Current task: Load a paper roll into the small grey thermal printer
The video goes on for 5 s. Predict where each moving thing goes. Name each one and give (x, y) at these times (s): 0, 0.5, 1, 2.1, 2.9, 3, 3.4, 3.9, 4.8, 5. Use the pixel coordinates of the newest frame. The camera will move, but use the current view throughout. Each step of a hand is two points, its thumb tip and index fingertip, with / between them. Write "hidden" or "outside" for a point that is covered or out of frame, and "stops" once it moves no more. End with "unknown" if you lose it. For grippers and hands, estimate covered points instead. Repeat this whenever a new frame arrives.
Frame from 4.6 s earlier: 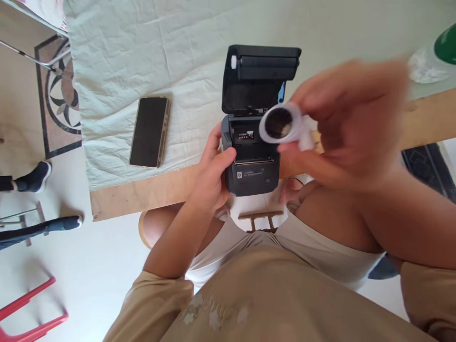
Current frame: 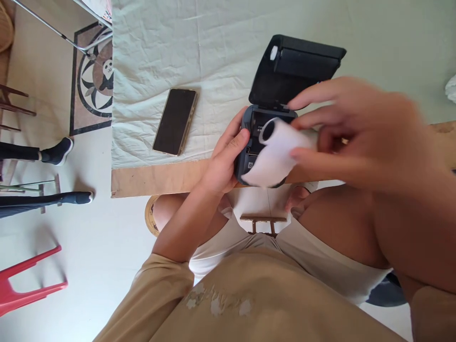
small grey thermal printer: (266, 138) (266, 133) (266, 132) (264, 136) (267, 128) (267, 129) (267, 138) stops
thin white paper roll with wide black core: (286, 146) (327, 126) (391, 94) stops
white paper roll with narrow black core: (341, 111) (341, 111) (341, 111) (275, 124) (270, 148) (269, 148) (266, 163) (265, 166) stops
left hand: (242, 119)/(256, 112) (244, 116)/(256, 112) (242, 113)/(257, 112) (241, 118)/(250, 110) (258, 160)/(237, 98) (260, 161)/(238, 98) (254, 168)/(240, 103) (254, 162)/(238, 102) (248, 143)/(242, 97) (248, 148)/(240, 98)

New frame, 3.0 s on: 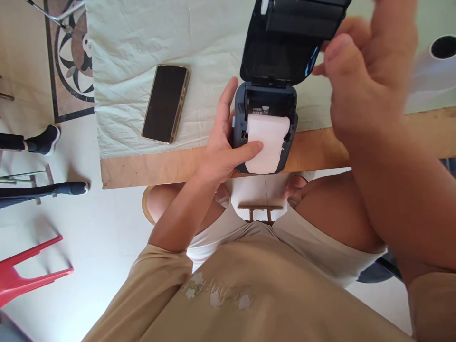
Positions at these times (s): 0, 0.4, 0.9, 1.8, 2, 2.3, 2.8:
small grey thermal printer: (266, 114) (265, 124) stops
white paper roll with narrow black core: (267, 136) (263, 152) (263, 155) (261, 158) stops
left hand: (257, 150)/(234, 78) (251, 157)/(236, 84) (251, 151)/(235, 84) (244, 129)/(238, 77) (245, 135)/(236, 77) (262, 93)/(239, 49) (233, 99)/(241, 81)
right hand: (324, 53)/outside (294, 117)/(278, 104) (265, 142)/(264, 88) (269, 140)/(266, 83) (267, 140)/(266, 83) (269, 139)/(269, 81) (273, 151)/(269, 88)

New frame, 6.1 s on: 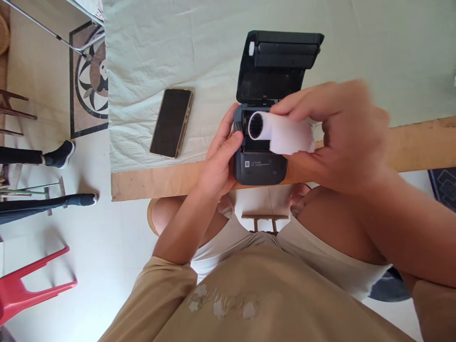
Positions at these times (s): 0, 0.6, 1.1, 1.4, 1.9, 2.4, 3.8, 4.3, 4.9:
small grey thermal printer: (261, 133) (260, 133) (266, 132) (263, 138) (263, 148) (262, 141) (259, 134) stops
thin white paper roll with wide black core: (278, 130) (253, 154) (267, 154) (263, 165) (259, 182) (265, 175) (286, 139) (351, 101) (407, 67)
left hand: (239, 122)/(240, 108) (248, 138)/(243, 109) (259, 172)/(239, 107) (260, 175)/(237, 107) (251, 146)/(251, 126) (235, 122)/(251, 109) (240, 122)/(253, 124) stops
right hand: (279, 146)/(267, 127) (263, 172)/(271, 172) (287, 122)/(278, 103) (277, 147)/(274, 133) (264, 160)/(264, 110) (268, 151)/(268, 103) (279, 154)/(275, 124) unknown

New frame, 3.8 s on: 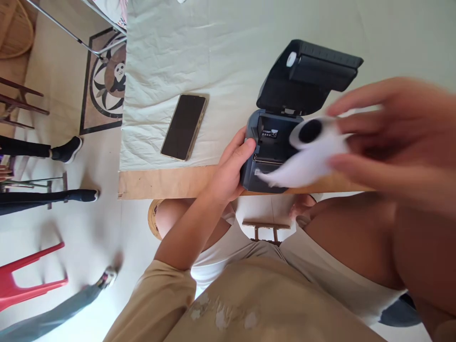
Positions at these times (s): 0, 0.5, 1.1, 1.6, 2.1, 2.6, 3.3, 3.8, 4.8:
small grey thermal printer: (274, 140) (273, 140) (273, 139) (273, 141) (273, 140) (273, 139) (277, 139) (272, 146) (276, 150)
thin white paper roll with wide black core: hidden (383, 110) (429, 85) stops
white paper roll with narrow black core: (340, 116) (340, 116) (335, 117) (360, 107) (317, 128) (281, 157) (280, 160) (274, 180) (269, 184)
left hand: (256, 128)/(267, 130) (257, 131)/(263, 131) (256, 130)/(264, 130) (255, 127)/(265, 130) (258, 129)/(263, 130) (256, 142)/(258, 125) (281, 157)/(262, 119) (278, 153)/(255, 117) (247, 117)/(263, 135)

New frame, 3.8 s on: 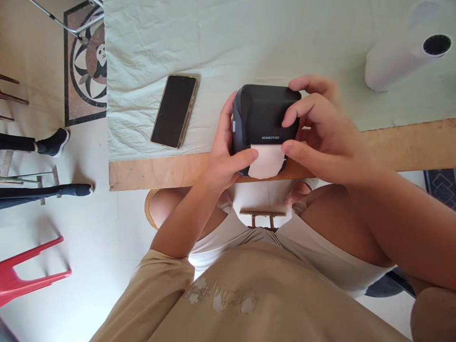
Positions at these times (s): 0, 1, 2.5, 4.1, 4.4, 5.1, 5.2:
thin white paper roll with wide black core: (405, 59) (405, 59) hidden hidden (439, 54) (330, 106) (295, 112)
white paper roll with narrow black core: (266, 160) (262, 167) (388, 68) (337, 90) stops
left hand: (271, 133)/(248, 97) (238, 94)/(256, 117) (234, 104)/(258, 116) (247, 107)/(257, 114) stops
right hand: (273, 149)/(276, 124) (276, 159)/(278, 93) (373, 50)/(364, 57) unknown

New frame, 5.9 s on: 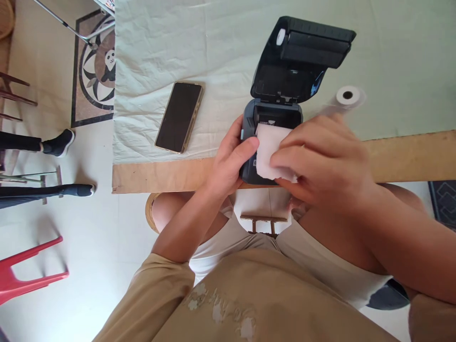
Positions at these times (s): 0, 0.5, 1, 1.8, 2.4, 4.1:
small grey thermal printer: (272, 128) (276, 131) (272, 134) (273, 142) (272, 142) (276, 135)
thin white paper roll with wide black core: (274, 147) (275, 153) (271, 166) (271, 176) (269, 172) hidden
left hand: (253, 132)/(262, 123) (265, 173)/(248, 102) (266, 164)/(247, 97) (264, 148)/(259, 113) (224, 118)/(259, 125) (255, 117)/(268, 118)
right hand: (274, 157)/(275, 168) (313, 109)/(302, 88) (280, 151)/(283, 142) (275, 157)/(279, 103) (277, 156)/(277, 108) unknown

